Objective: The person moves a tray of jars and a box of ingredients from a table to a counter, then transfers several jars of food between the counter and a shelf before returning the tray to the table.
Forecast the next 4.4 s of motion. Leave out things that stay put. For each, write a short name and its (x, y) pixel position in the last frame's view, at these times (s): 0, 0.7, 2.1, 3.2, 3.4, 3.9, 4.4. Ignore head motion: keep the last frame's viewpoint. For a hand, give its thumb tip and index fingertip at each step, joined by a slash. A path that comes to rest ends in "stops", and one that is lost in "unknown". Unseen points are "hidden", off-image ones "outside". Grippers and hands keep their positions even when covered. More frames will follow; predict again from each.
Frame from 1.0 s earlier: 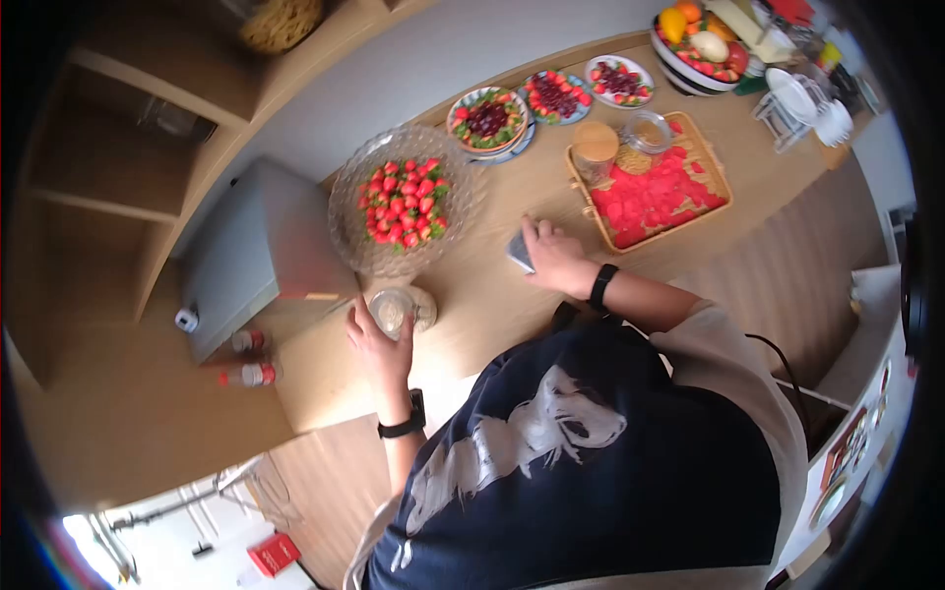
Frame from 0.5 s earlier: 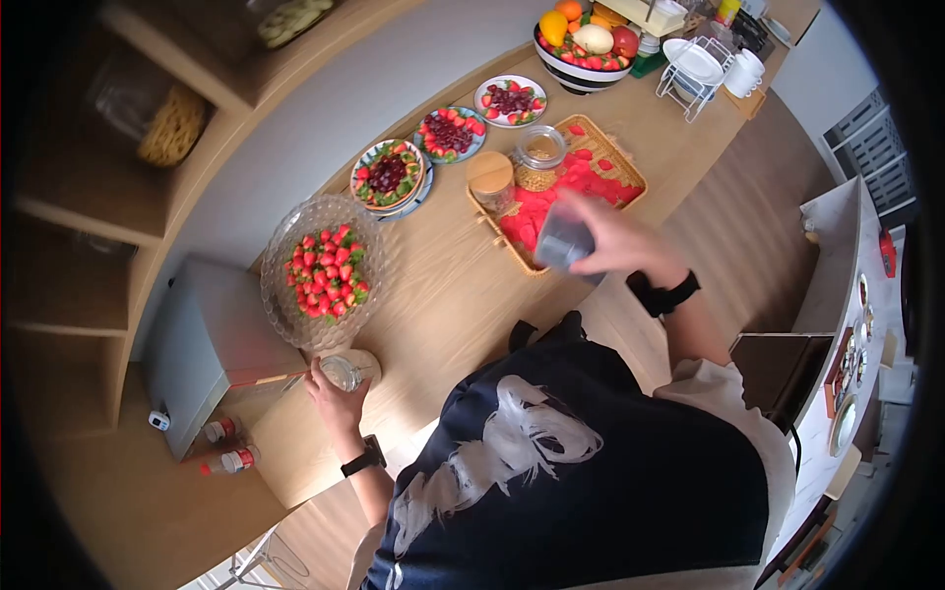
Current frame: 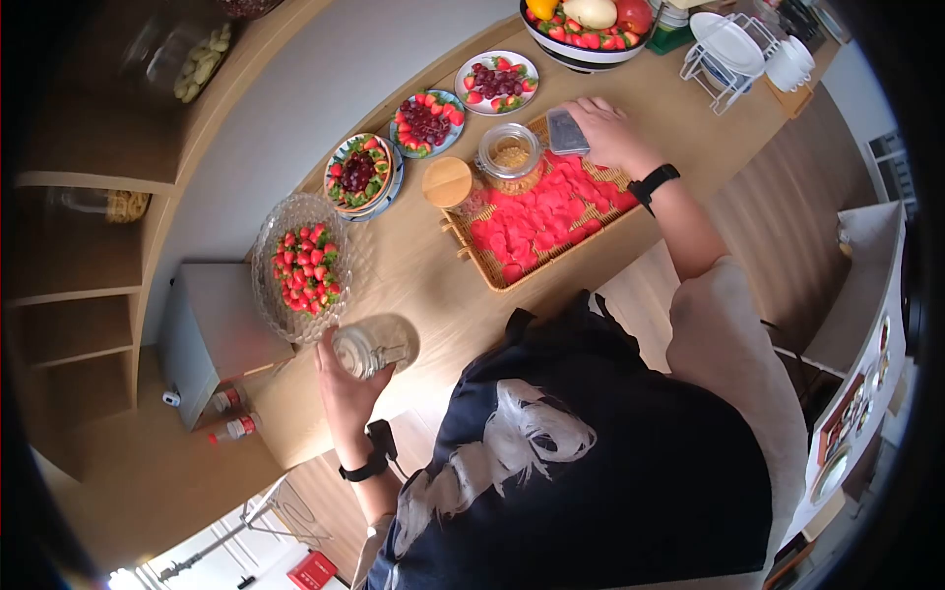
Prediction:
wicker tray with red petals: (540, 206) (540, 206) (564, 274) (766, 479) (775, 473) (789, 427) (788, 424)
clear plastic box with dark contents: (569, 131) (563, 139) (625, 257) (770, 508) (773, 503) (785, 454) (785, 450)
clip-top glass jar of white flakes: (365, 350) (510, 225) (495, 272) (779, 445) (791, 443) (802, 407) (799, 404)
glass jar with wooden lid: (452, 189) (452, 189) (501, 204) (816, 454) (820, 454) (820, 416) (816, 414)
clip-top glass jar of yellow grains: (509, 158) (509, 158) (564, 224) (791, 469) (794, 471) (800, 433) (797, 430)
left hand: (388, 364)/(335, 326) (510, 257)/(502, 189) (476, 233)/(469, 234) (797, 424)/(794, 420) (808, 433)/(806, 430) (814, 399)/(813, 393) (813, 399)/(813, 394)
right hand: (591, 150)/(566, 105) (584, 153)/(566, 109) (644, 301)/(657, 298) (743, 526)/(740, 529) (749, 518)/(745, 521) (768, 460)/(762, 466) (767, 455)/(762, 460)

